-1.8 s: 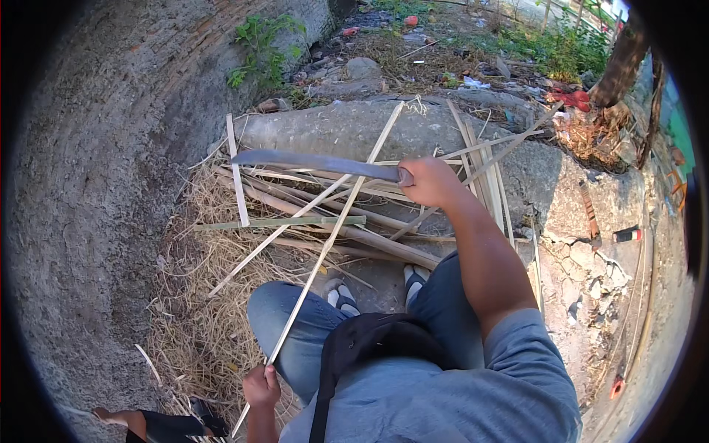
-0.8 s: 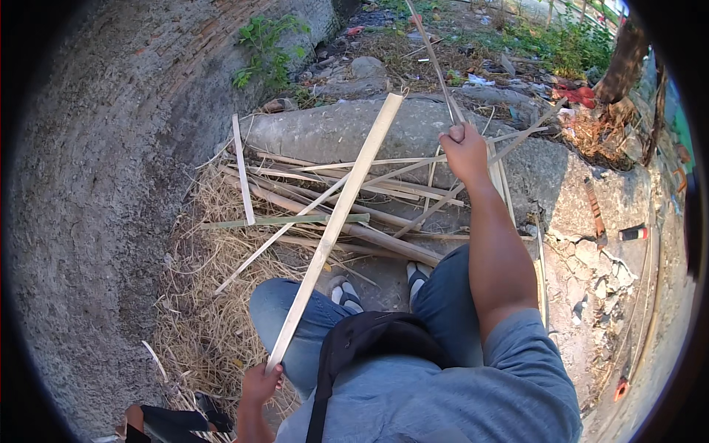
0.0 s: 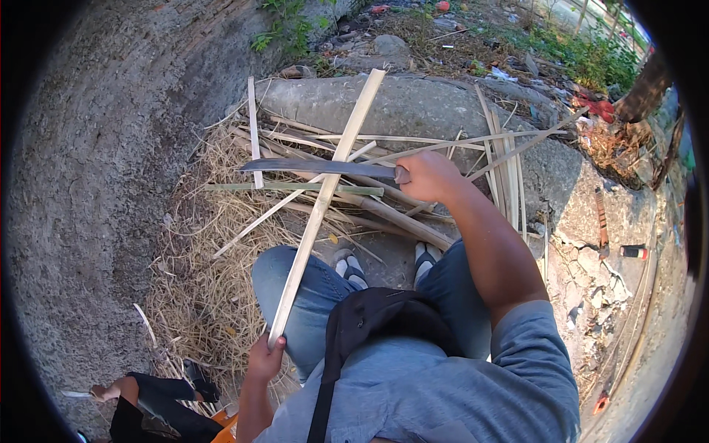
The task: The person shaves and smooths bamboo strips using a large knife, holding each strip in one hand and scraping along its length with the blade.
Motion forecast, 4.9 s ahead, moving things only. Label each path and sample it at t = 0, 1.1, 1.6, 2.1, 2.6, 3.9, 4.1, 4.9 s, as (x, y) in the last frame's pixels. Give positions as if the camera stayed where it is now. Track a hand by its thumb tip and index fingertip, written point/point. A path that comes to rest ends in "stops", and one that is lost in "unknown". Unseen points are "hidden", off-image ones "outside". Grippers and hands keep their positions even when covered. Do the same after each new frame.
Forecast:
large knife with wooden handle: (335, 167) (303, 185) (307, 177) (318, 161) (330, 152) (344, 130) (339, 113) (351, 134)
left hand: (287, 338)/(277, 341) (287, 338)/(279, 341) (285, 339)/(280, 340) (282, 337)/(279, 342) (279, 333)/(278, 344) (277, 328)/(273, 346) (285, 335)/(276, 344) (273, 341)/(275, 355)
right hand: (407, 179)/(408, 175) (376, 195)/(376, 191) (381, 188)/(380, 183) (387, 177)/(388, 173) (394, 172)/(395, 168) (403, 157)/(405, 156) (401, 154)/(402, 151) (413, 159)/(412, 157)

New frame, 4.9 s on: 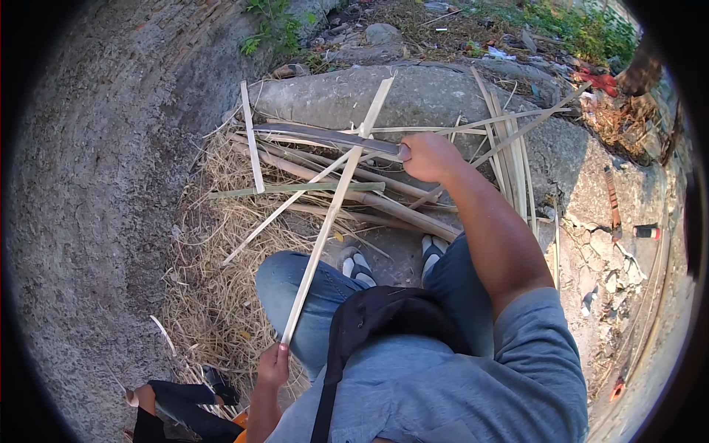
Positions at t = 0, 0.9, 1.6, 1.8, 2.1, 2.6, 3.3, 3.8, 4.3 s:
large knife with wooden handle: (339, 137) (358, 92) (358, 89) (308, 185) (333, 121) (311, 212) (318, 176) (308, 203) (304, 171)
flat bamboo strip with green back: (335, 208) (331, 203) (329, 199) (324, 198) (326, 198) (331, 196) stops
left hand: (282, 347)/(286, 361) (289, 347)/(284, 356) (296, 343)/(288, 353) stops
right hand: (406, 158)/(405, 155) (417, 138)/(421, 135) (417, 138)/(420, 135) (390, 185)/(386, 181) (403, 152)/(401, 148) (390, 195)/(386, 192) (400, 175)/(399, 172) (390, 183)/(389, 175) (384, 176)/(383, 170)

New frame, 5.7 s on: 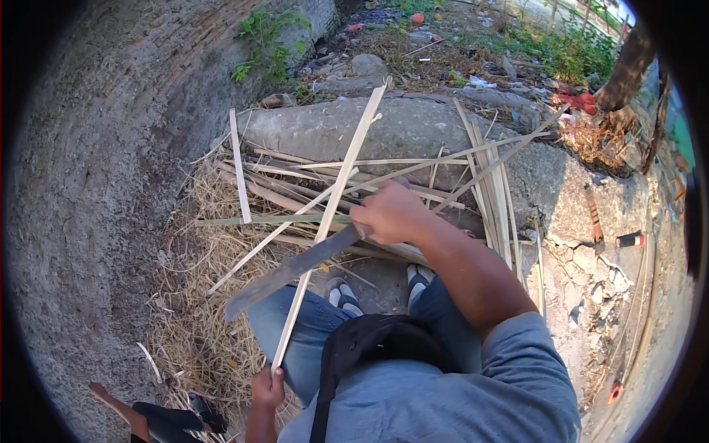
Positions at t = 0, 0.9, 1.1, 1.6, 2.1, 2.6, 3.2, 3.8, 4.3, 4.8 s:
large knife with wooden handle: (301, 264) (428, 83) (411, 79) (414, 103) (308, 191) (314, 173) (329, 152) (324, 161) (304, 185) (306, 198)
flat bamboo strip with green back: (326, 224) (303, 225) (310, 229) (306, 222) (317, 249) (310, 240) (321, 240) (322, 245) (313, 235) (316, 239)
right hand: (374, 218)/(375, 210) (429, 146)/(437, 146) (423, 149)/(432, 144) (431, 158)/(437, 154) (387, 200)/(395, 192) (383, 196)/(385, 195) (386, 193)/(389, 190) (386, 195)/(383, 191) (378, 209)/(378, 204) (379, 210)/(379, 204)

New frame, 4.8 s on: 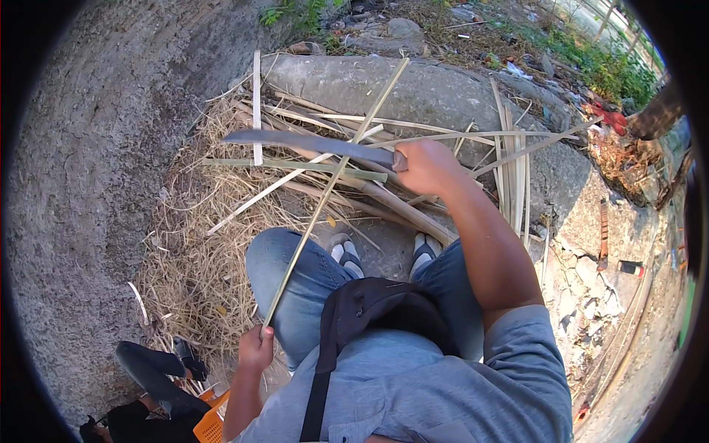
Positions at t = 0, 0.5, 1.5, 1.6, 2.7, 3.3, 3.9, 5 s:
large knife with wooden handle: (328, 145) (327, 136) (423, 39) (413, 32) (288, 151) (272, 167) (309, 148) (282, 148)
flat bamboo strip with green back: (328, 190) (322, 181) (169, 105) (218, 91) (388, 147) stops
pale curved bamboo strip: hidden hidden hidden hidden hidden (523, 290) (523, 290) (547, 309)
left hand: (274, 327)/(268, 338) (268, 326)/(261, 336) (118, 91)/(153, 84) (154, 68)/(178, 69) (320, 169)/(332, 161) (287, 166)/(296, 166) (328, 153)/(332, 155) (318, 159)/(324, 159)
right hand: (403, 170)/(403, 164) (410, 163)/(410, 152) (447, 119)/(461, 117) (441, 119)/(455, 118) (346, 198)/(324, 135) (513, 312)/(512, 312) (500, 306)/(503, 302) (538, 334)/(545, 339)

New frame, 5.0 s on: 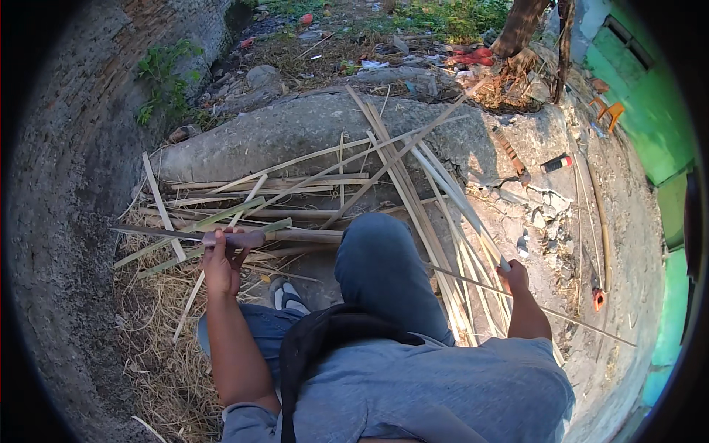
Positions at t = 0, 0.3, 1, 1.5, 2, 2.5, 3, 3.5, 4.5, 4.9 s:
large knife with wooden handle: (188, 236) (185, 245) (186, 242) (176, 250) (169, 233) (177, 230) (184, 193) (225, 112) (209, 199) (225, 238)
pale curved bamboo strip: (492, 246) (485, 256) (556, 213) (491, 94) (243, 126) (188, 220) (184, 202) (227, 131) (184, 222) (232, 250)
left hand: (218, 232)/(224, 229) (203, 237)/(212, 233) (208, 233)/(219, 232) (203, 240)/(213, 238) (223, 238)/(226, 230) (235, 235)/(237, 230) (237, 235)/(235, 245) (285, 248)/(277, 232) (232, 385)/(249, 396) (257, 407)/(262, 416)
right hand: (497, 270)/(507, 269) (491, 276)/(497, 281) (552, 250)/(555, 249) (520, 135)/(522, 122) (278, 182)/(287, 164) (246, 259)/(241, 235) (241, 240)/(248, 229) (228, 203)/(233, 198) (273, 211)/(281, 196) (289, 223)/(286, 211)

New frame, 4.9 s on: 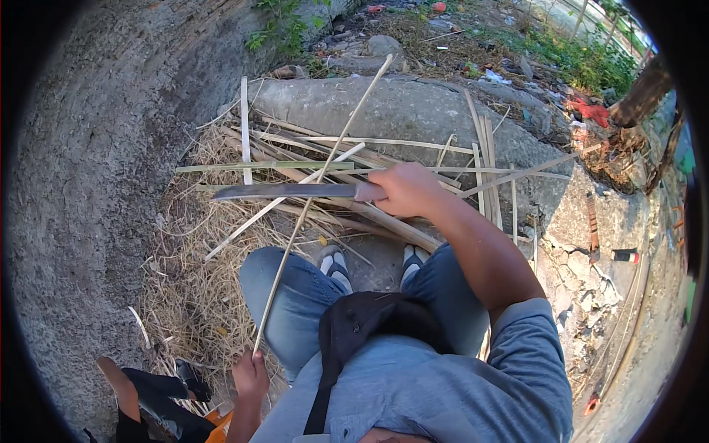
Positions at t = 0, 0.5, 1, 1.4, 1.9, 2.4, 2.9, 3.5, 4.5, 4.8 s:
large knife with wooden handle: (310, 190) (300, 193) (294, 208) (306, 177) (313, 157) (324, 144) (320, 154) (325, 156) (309, 161) (296, 199)
pale curved bamboo strip: (309, 202) (317, 207) (317, 208) (316, 211) (308, 201) (314, 208) (319, 209) (323, 208) (304, 192) (308, 196)
right hand: (381, 203)/(382, 189) (375, 206)/(374, 195) (374, 214)/(374, 205) (376, 202)/(377, 197) (373, 198)/(374, 192) (387, 187)/(387, 183) (384, 190)/(389, 184) (393, 178)/(394, 162) (380, 183)/(380, 175) (372, 199)/(374, 192)

